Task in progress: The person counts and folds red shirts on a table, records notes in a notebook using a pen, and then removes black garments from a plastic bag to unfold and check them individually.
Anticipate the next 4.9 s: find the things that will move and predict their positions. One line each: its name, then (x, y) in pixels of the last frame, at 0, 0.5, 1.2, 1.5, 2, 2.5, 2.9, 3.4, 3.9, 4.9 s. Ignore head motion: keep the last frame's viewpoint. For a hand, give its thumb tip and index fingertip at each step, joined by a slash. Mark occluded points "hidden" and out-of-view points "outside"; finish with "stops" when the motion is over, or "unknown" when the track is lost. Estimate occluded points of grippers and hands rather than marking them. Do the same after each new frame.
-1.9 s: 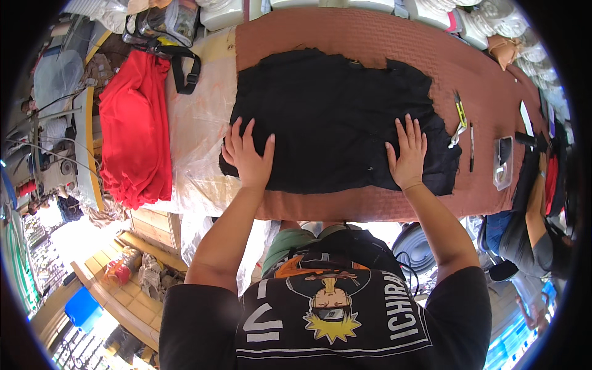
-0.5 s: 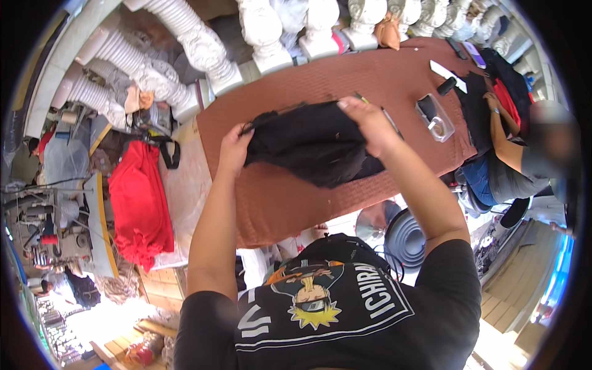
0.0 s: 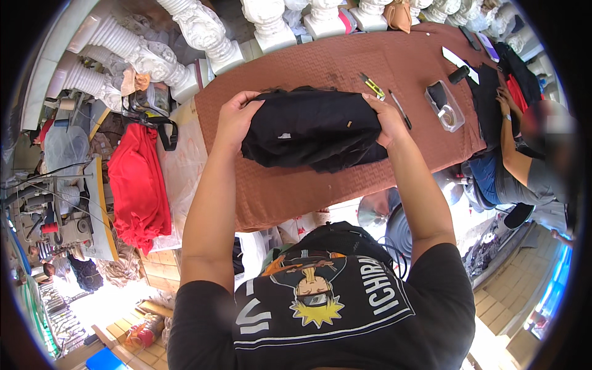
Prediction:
black garment with small dark label: (313, 128) (316, 128) (311, 133) (311, 133) (311, 132) (310, 133) (307, 132) (298, 145) (264, 133) (259, 108)
left hand: (262, 102)/(264, 98) (268, 100)/(270, 96) (261, 185)/(237, 173) unknown
right hand: (365, 95)/(357, 97) (369, 99)/(360, 99) (386, 120)/(380, 121) (370, 127)/(371, 130) (382, 119)/(372, 118) (380, 119)/(371, 116) (366, 117)/(358, 113) (307, 148)/(304, 136) (293, 171)/(299, 146) (372, 43)/(380, 24)

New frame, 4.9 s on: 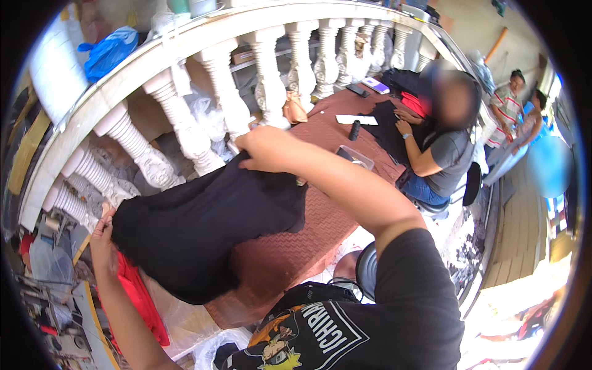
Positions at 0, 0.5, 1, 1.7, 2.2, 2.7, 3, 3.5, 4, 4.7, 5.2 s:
black garment with small dark label: (204, 227) (183, 197) (229, 247) (220, 248) (209, 247) stops
black garment with yellow-striped label: hidden hidden hidden hidden outside (230, 367) (234, 367) outside outside (179, 280) (216, 263)
left hand: (94, 224)/(97, 214) (79, 274)/(74, 266) (194, 345)/(192, 341) (156, 261)/(151, 256) (253, 355)/(250, 353) (255, 359)/(257, 363) (246, 364)/(249, 367) (231, 367)/(232, 368) outside (121, 280)/(126, 273) (228, 292)/(213, 282)
right hand: (241, 162)/(241, 148) (256, 162)/(256, 152) (307, 265)/(298, 261) (240, 186)/(239, 180) (223, 268)/(212, 256) (222, 265)/(211, 256) (220, 266)/(211, 256) (222, 264)/(212, 254) (225, 268)/(212, 257) (230, 232)/(230, 232) (257, 252)/(254, 239)

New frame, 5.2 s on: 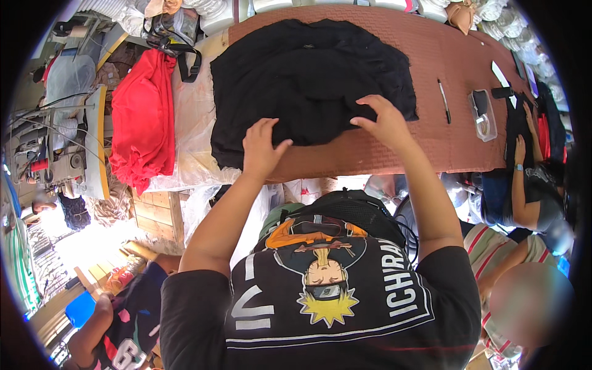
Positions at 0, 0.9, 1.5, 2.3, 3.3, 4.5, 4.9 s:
black garment with yellow-striped label: (301, 104) (293, 84) (312, 113) (324, 108) (323, 52) (312, 106) (315, 109)
left hand: (285, 140)/(274, 120) (176, 49)/(180, 44) (272, 168)/(270, 165) (237, 53)/(243, 43) (121, 51)/(152, 19) (299, 131)/(296, 115) (310, 129)/(306, 128)
right hand: (356, 120)/(362, 103) (404, 32)/(400, 31) (404, 134)/(401, 133) (412, 68)/(412, 54) (495, 6)/outside (359, 107)/(357, 95) (304, 123)/(316, 121)

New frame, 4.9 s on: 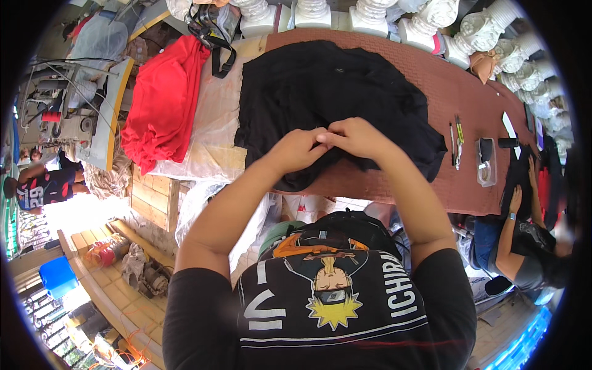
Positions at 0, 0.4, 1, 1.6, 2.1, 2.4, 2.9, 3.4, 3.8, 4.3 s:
black garment with yellow-striped label: (338, 129) (418, 145) (419, 140) (454, 126) (409, 131) (367, 21) (363, 162) (348, 118) (345, 107) (348, 111)
left hand: (329, 147)/(324, 145) (336, 127)/(333, 97) (265, 2)/outside unknown
right hand: (326, 140)/(336, 141) (538, 179)/(532, 165) (557, 172)/(565, 166) unknown

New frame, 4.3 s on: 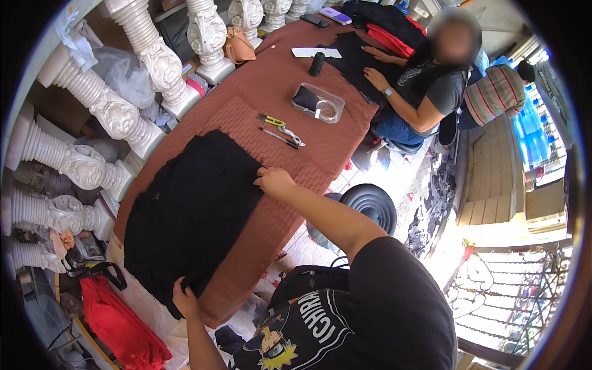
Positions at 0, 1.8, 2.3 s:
black garment with yellow-striped label: (199, 222) (245, 296) outside
left hand: (185, 288)/(180, 277) (258, 346)/(240, 332) outside
right hand: (261, 188)/(256, 183) (234, 249)/(213, 249) (201, 364)/(200, 368)

